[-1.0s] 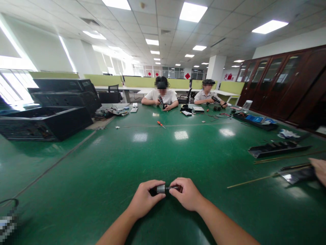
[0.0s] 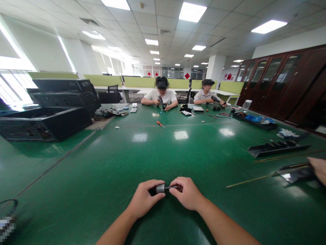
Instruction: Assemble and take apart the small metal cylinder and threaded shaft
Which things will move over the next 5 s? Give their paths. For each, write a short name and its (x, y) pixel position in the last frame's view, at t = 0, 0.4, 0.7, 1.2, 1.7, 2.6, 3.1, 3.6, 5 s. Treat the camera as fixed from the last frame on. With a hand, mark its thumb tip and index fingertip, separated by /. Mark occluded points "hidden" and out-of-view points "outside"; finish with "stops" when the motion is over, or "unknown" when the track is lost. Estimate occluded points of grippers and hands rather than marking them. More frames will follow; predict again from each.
small metal cylinder with dark shaft: (160, 189) (160, 188) (160, 188) (160, 188) (159, 187) (132, 182) (94, 211) outside outside
left hand: (164, 194)/(166, 184) (163, 193)/(165, 184) (164, 193)/(165, 184) (163, 193)/(165, 183) (163, 192)/(164, 182) (139, 184)/(135, 178) unknown
right hand: (171, 190)/(170, 190) (172, 189)/(170, 189) (172, 189)/(171, 189) (173, 188)/(171, 189) (175, 187)/(173, 187) (176, 185)/(175, 186) (175, 188)/(174, 188) (164, 208)/(160, 208) (170, 188)/(169, 187)

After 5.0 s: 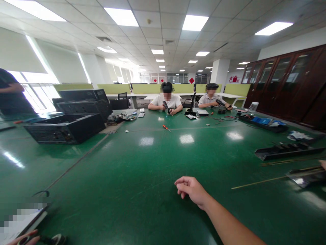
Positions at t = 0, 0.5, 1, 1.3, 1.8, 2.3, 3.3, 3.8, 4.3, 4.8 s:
small metal cylinder with dark shaft: (57, 240) (113, 207) (147, 187) (161, 179) (163, 188) (166, 191) stops
right hand: (176, 186)/(174, 186) (176, 190)/(174, 188) (176, 190)/(173, 186) (176, 192)/(175, 176) (174, 197)/(172, 183) (174, 195)/(171, 191) (174, 193)/(171, 191) stops

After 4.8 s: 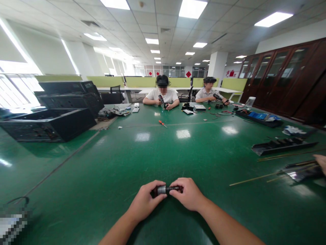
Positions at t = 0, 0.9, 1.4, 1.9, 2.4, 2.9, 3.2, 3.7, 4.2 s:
threaded metal shaft piece: (175, 188) (175, 188) (175, 188) (175, 187) (175, 188) (176, 187) (176, 186) (177, 185) (180, 183)
right hand: (171, 192)/(169, 191) (172, 192)/(170, 190) (172, 191)/(170, 190) (172, 191)/(170, 190) (172, 191)/(170, 190) (173, 190)/(171, 190) (174, 190)/(172, 188) (175, 189)/(173, 188) (177, 186)/(176, 185)

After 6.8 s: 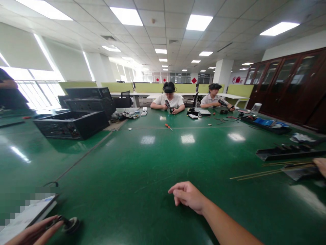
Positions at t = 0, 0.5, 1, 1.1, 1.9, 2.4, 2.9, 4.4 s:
small metal cylinder with dark shaft: (71, 224) (94, 202) (109, 188) (131, 178) (165, 183) stops
right hand: (172, 191)/(168, 194) (171, 195)/(167, 195) (173, 191)/(171, 181) (176, 189)/(175, 177) (175, 190)/(173, 183) (174, 188)/(173, 186) (174, 186)/(173, 185) (176, 185)/(175, 185)

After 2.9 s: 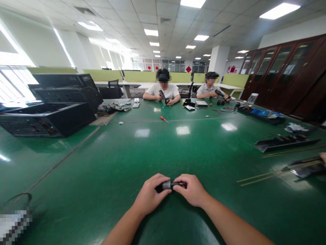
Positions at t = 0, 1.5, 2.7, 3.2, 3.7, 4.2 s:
left hand: (170, 190)/(172, 183) (169, 190)/(170, 182) (168, 188)/(169, 180) stops
right hand: (174, 188)/(173, 186) (177, 186)/(176, 186) (178, 185)/(176, 184) (178, 184)/(177, 183) stops

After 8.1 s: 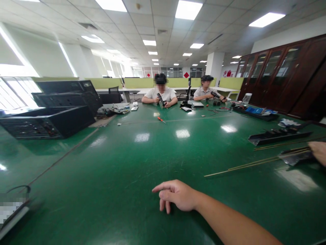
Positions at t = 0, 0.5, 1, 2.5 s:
right hand: (158, 195)/(151, 194) (157, 198)/(150, 194) (163, 185)/(158, 182) (171, 175)/(169, 174)

